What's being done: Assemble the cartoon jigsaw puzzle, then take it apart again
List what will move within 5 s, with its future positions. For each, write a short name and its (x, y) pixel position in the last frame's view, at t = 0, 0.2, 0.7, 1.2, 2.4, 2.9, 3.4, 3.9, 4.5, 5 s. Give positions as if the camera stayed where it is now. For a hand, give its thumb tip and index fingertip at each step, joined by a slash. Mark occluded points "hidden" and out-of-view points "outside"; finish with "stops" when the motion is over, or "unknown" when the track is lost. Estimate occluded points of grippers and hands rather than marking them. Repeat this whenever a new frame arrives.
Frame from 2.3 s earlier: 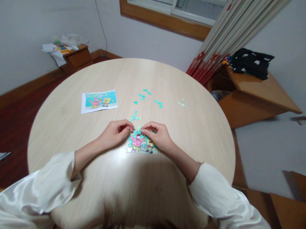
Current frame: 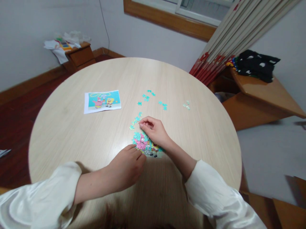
yellow-green puzzle piece: hidden hidden (143, 119) (144, 124) (142, 128) (142, 130) (141, 130) (141, 130) (141, 131) hidden
left hand: (138, 163)/(139, 167) (137, 156)/(140, 154) (137, 154)/(141, 145) (136, 156)/(142, 144) (136, 156)/(141, 144) (136, 156)/(141, 145) (136, 156)/(141, 145) (136, 156)/(142, 145) (136, 154)/(142, 145) (131, 129)/(130, 128)
right hand: (139, 124)/(138, 126) (143, 120)/(142, 122) (146, 120)/(142, 120) (144, 123)/(143, 124) (144, 126)/(140, 126) (142, 128)/(138, 128) (143, 129)/(138, 130) (144, 129)/(139, 131) (142, 131)/(140, 125) (142, 131)/(142, 126)

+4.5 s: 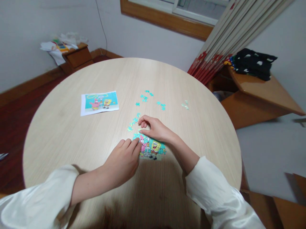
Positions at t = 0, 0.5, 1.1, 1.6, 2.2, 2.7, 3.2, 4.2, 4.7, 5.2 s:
left hand: (135, 156)/(141, 146) (130, 131)/(128, 129) (126, 129)/(129, 127) (126, 129)/(128, 128) (130, 130)/(132, 130) (129, 128)/(131, 129) (130, 126)/(132, 123) (130, 128)/(133, 130) (131, 129)/(135, 129) (124, 125)/(129, 124)
right hand: (140, 132)/(139, 126) (140, 132)/(140, 127) (139, 130)/(141, 127) (141, 124)/(140, 124) (141, 125)/(140, 125) (141, 125)/(140, 126) (141, 124)/(140, 125) (140, 132)/(140, 129) stops

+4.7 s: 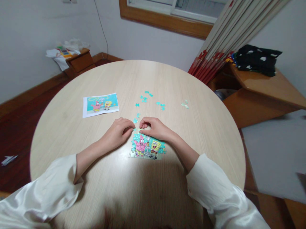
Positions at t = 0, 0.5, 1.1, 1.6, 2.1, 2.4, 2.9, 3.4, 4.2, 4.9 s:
turquoise and yellow puzzle piece: (134, 128) (127, 124) hidden hidden hidden hidden (125, 125) hidden hidden hidden
turquoise puzzle piece: (135, 121) (135, 121) (134, 124) (136, 127) (133, 128) stops
turquoise puzzle piece: (138, 116) (138, 116) (138, 116) (138, 116) (138, 116) (138, 116) (138, 116) (137, 116) (144, 130) (137, 126)
left hand: (132, 129)/(135, 130) (125, 126)/(129, 125) (133, 127)/(135, 123) (134, 128)/(136, 127) (128, 128)/(135, 128) (137, 140)/(143, 132) (155, 154)/(157, 139) (137, 116)/(138, 115) (145, 129)/(143, 130) (139, 125)/(139, 127)
right hand: (140, 132)/(141, 130) (140, 132)/(142, 130) (140, 132)/(141, 130) (140, 132)/(141, 130) (140, 131)/(141, 130) (151, 123)/(151, 123) (171, 121)/(170, 120) (171, 121)/(170, 120) (170, 122)/(167, 122) (169, 123)/(166, 123)

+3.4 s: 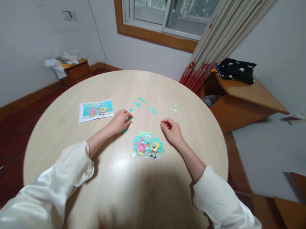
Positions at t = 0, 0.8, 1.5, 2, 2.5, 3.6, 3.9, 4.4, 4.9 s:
turquoise puzzle piece: (131, 120) (136, 132) (131, 129) stops
left hand: (131, 121)/(132, 119) (138, 132)/(136, 133) (133, 128)/(132, 130) (134, 130)/(133, 132) (133, 129)/(131, 130) (122, 133)/(126, 133) (121, 133)/(126, 132) (119, 128)/(118, 126) (114, 133)/(113, 129)

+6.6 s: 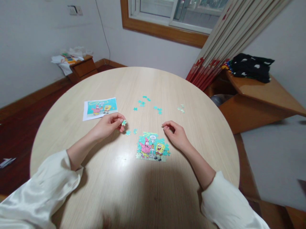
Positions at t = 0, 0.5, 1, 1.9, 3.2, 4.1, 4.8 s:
turquoise puzzle piece: (124, 123) (130, 133) (142, 138) (140, 133) (139, 134) (140, 134) hidden
left hand: (124, 120)/(123, 121) (133, 130)/(132, 132) (141, 136)/(139, 136) (135, 135)/(137, 135) (136, 134)/(137, 137) (137, 135)/(139, 137) (135, 143)/(143, 137)
right hand: (165, 128)/(162, 128) (163, 127)/(160, 127) (141, 139)/(138, 137) (141, 131)/(139, 133) (142, 132)/(141, 135) (142, 132)/(141, 135) (160, 123)/(156, 123)

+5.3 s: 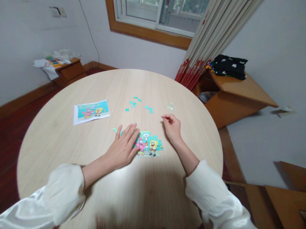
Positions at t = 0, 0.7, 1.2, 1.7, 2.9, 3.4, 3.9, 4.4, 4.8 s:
turquoise puzzle piece: hidden hidden (121, 131) (121, 132) hidden (123, 138) stops
left hand: (138, 146)/(141, 132) (141, 144)/(138, 131) (113, 129)/(118, 128) (121, 134)/(122, 131) (129, 141)/(130, 126) (153, 153)/(154, 138) (150, 151)/(152, 139) stops
right hand: (165, 119)/(161, 118) (164, 126)/(161, 126) (147, 154)/(146, 132) (148, 150)/(147, 131) (166, 115)/(165, 115) (166, 116)/(164, 116) (177, 111)/(173, 108) (171, 112)/(169, 107) (168, 112)/(166, 110)

